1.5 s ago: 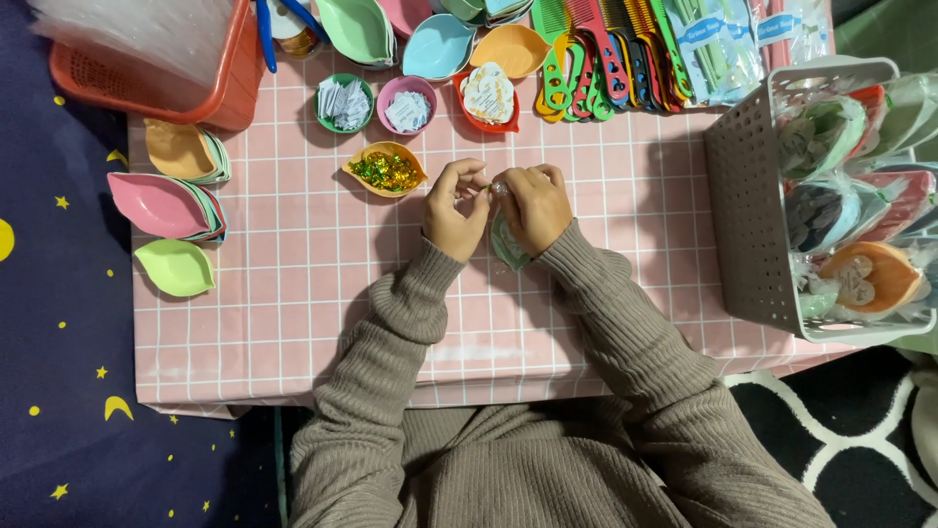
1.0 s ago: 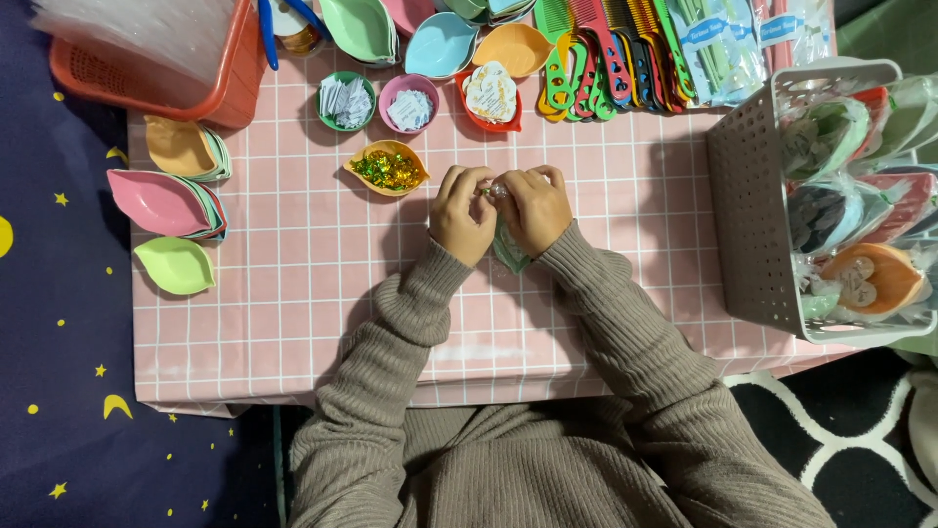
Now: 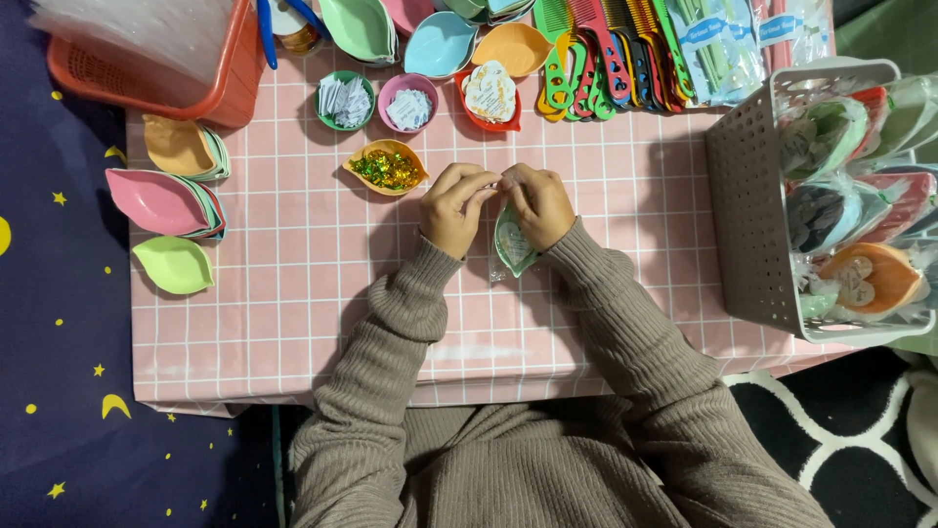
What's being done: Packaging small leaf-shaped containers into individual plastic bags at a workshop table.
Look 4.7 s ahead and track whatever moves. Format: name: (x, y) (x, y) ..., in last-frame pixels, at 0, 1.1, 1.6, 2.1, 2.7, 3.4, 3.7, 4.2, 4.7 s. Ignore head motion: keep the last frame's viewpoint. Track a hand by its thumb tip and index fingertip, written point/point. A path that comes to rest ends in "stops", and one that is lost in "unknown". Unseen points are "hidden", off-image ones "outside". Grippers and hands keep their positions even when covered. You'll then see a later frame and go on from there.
green leaf-shaped dish in clear bag: (513, 239) (495, 238) (494, 232) (492, 230) (496, 239) (493, 231) (493, 227) (487, 230) (486, 232)
left hand: (491, 186)/(500, 180) (484, 183)/(485, 176) (490, 188)/(492, 179) (491, 183)/(493, 178) (499, 195)/(496, 175) (483, 188)/(481, 176) (484, 184)/(480, 172) stops

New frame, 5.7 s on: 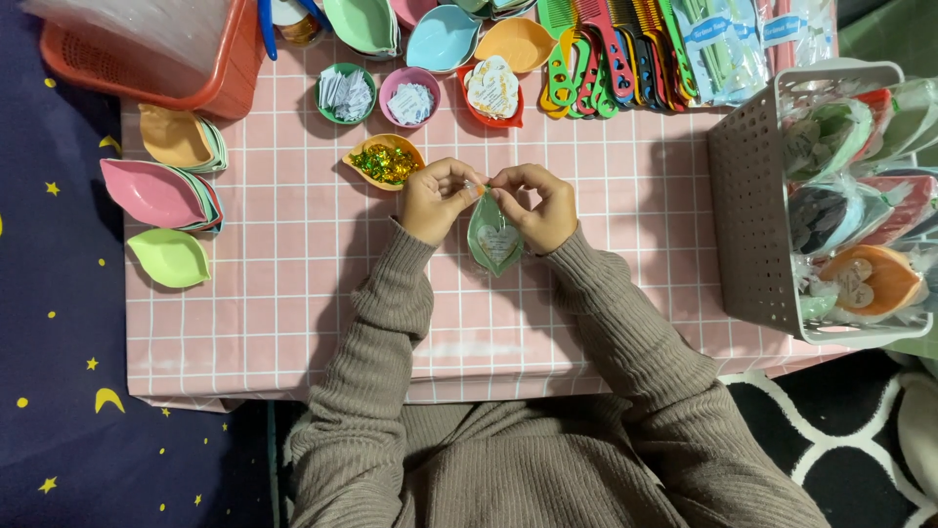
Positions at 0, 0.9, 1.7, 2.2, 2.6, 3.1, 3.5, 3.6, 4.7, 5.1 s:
green leaf-shaped dish in clear bag: (494, 235) (485, 234) (476, 233) (472, 234) (474, 232) (475, 232) (487, 240) (491, 240) (500, 230) (505, 233)
left hand: (486, 185)/(483, 176) (490, 180)/(482, 177) (477, 183)/(451, 154) (476, 181)/(461, 164) (472, 179)/(474, 163) (478, 183)/(471, 144) (489, 197)/(474, 145) (494, 198)/(480, 153) (505, 193)/(487, 180) (508, 196)/(495, 185)
right hand: (490, 190)/(493, 181) (495, 191)/(495, 190) (486, 197)/(487, 192) (488, 202)/(477, 190) (487, 197)/(480, 197) (499, 194)/(487, 190) (498, 188)/(500, 177) (501, 185)/(503, 187) (511, 178)/(511, 169) (517, 177)/(518, 156)

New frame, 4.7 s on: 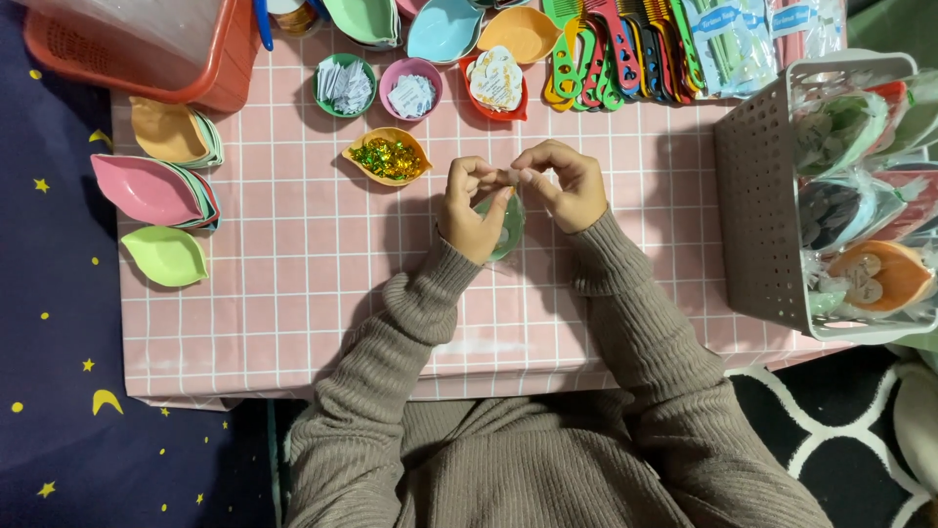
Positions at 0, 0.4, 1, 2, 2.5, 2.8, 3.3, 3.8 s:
left hand: (509, 188)/(491, 174) (512, 191)/(498, 179) (492, 168)/(492, 155) (488, 161)/(484, 164) (487, 167)/(483, 175) (490, 166)/(489, 174) (490, 168)/(493, 173) (489, 166)/(487, 166)
right hand: (515, 173)/(515, 163) (521, 171)/(522, 150) (504, 182)/(504, 173) (498, 181)/(499, 182) (487, 189)/(493, 185) (489, 186)/(496, 186) (505, 173)/(507, 171) (512, 166)/(512, 170)

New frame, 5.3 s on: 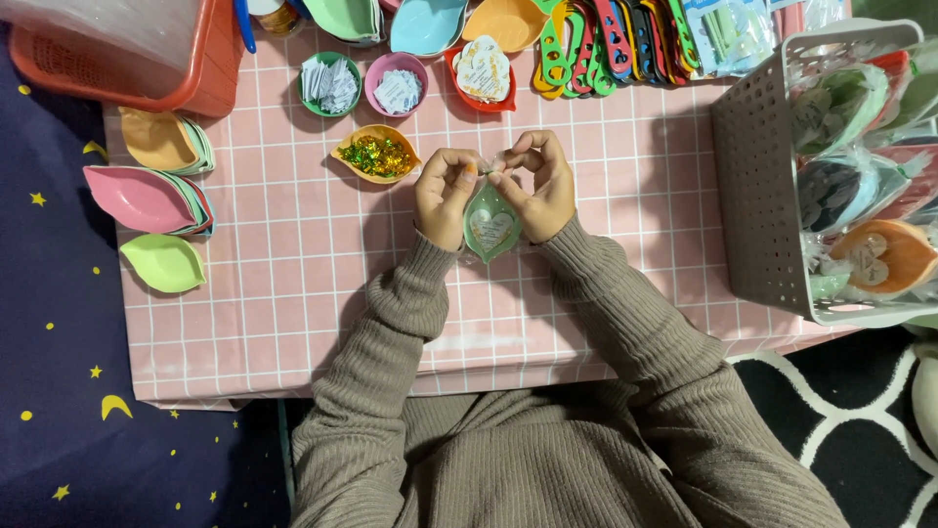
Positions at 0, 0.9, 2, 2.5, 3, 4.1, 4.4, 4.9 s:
green leaf-shaped dish in clear bag: (491, 221) (504, 197) (598, 228) outside (876, 242) stops
left hand: (472, 161)/(474, 161) (492, 167)/(493, 158) (483, 159)/(494, 157) (491, 171)/(500, 170) (494, 177)/(500, 176) (484, 173)/(490, 170) (458, 161)/(471, 146) (346, 136)/(337, 117)
right hand: (489, 170)/(518, 147) (512, 149)/(540, 129) (637, 214)/(652, 208) outside outside/(930, 240) (771, 245)/(837, 236) (522, 168)/(551, 111) (504, 179)/(527, 124)

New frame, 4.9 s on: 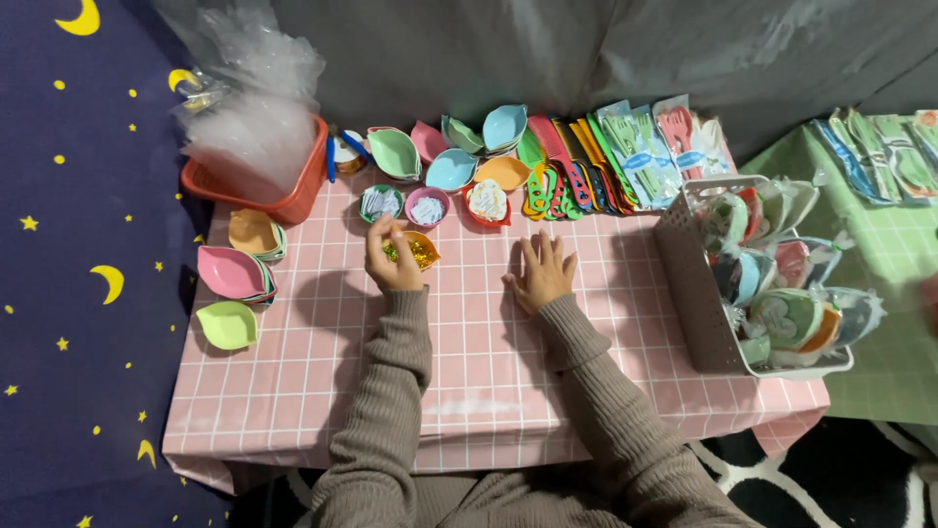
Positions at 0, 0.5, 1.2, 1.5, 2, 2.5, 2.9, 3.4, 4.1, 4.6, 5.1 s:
clear plastic bag: hidden hidden (216, 143) (150, 105) (444, 221) (505, 288) (500, 294) (501, 297) stops
left hand: (396, 229)/(392, 217) (266, 163)/(204, 154) (210, 149)/(204, 156) (145, 138)/(143, 124) (444, 218)/(435, 207) (494, 263)/(489, 248) (482, 265)/(482, 258) (485, 263)/(488, 260) (495, 273)/(481, 268) stops
right hand: (505, 278)/(521, 238) (503, 277)/(514, 244) (502, 276)/(513, 243) (501, 274)/(514, 242) (522, 240)/(502, 241) (496, 262)/(498, 233) (491, 263)/(494, 252) (491, 261)/(496, 257) stops

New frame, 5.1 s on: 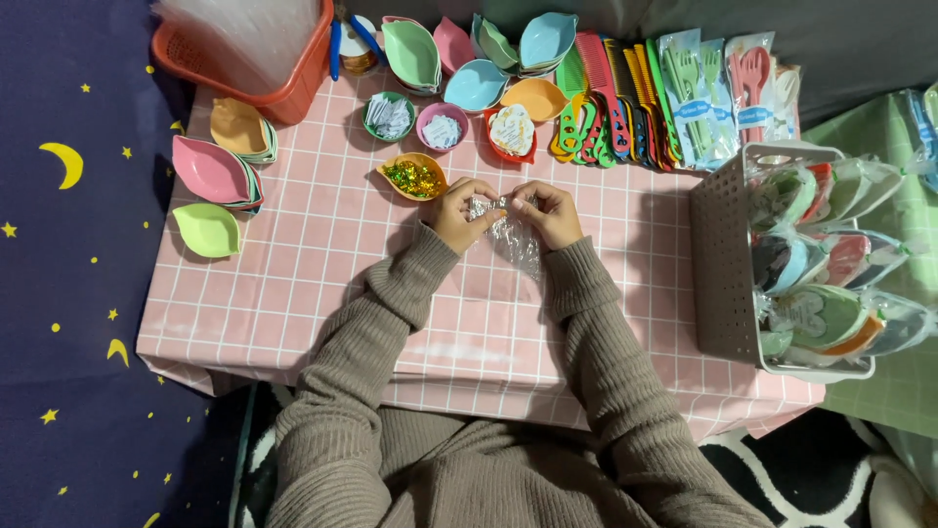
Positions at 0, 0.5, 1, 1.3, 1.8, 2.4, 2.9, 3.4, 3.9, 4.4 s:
lime green leaf-shaped dish: (207, 230) (207, 230) (207, 230) (209, 236) (215, 248) (397, 186) (486, 163) (494, 171) (504, 176) (511, 182)
left hand: (501, 210)/(496, 197) (502, 208)/(494, 209) (408, 174)/(408, 161) (181, 220)/(133, 211) (193, 256)/(180, 245) (374, 193)/(360, 161) (479, 174)/(461, 141) (492, 185)/(474, 152) (505, 200)/(488, 159) (509, 203)/(504, 183)
right hand: (507, 201)/(512, 201) (511, 199)/(515, 201) (520, 195)/(523, 205) (518, 195)/(523, 206) (513, 196)/(519, 207) (511, 208)/(517, 213) (513, 209)/(517, 212) (511, 208)/(515, 209) (509, 203)/(519, 198) (521, 204)/(534, 154)

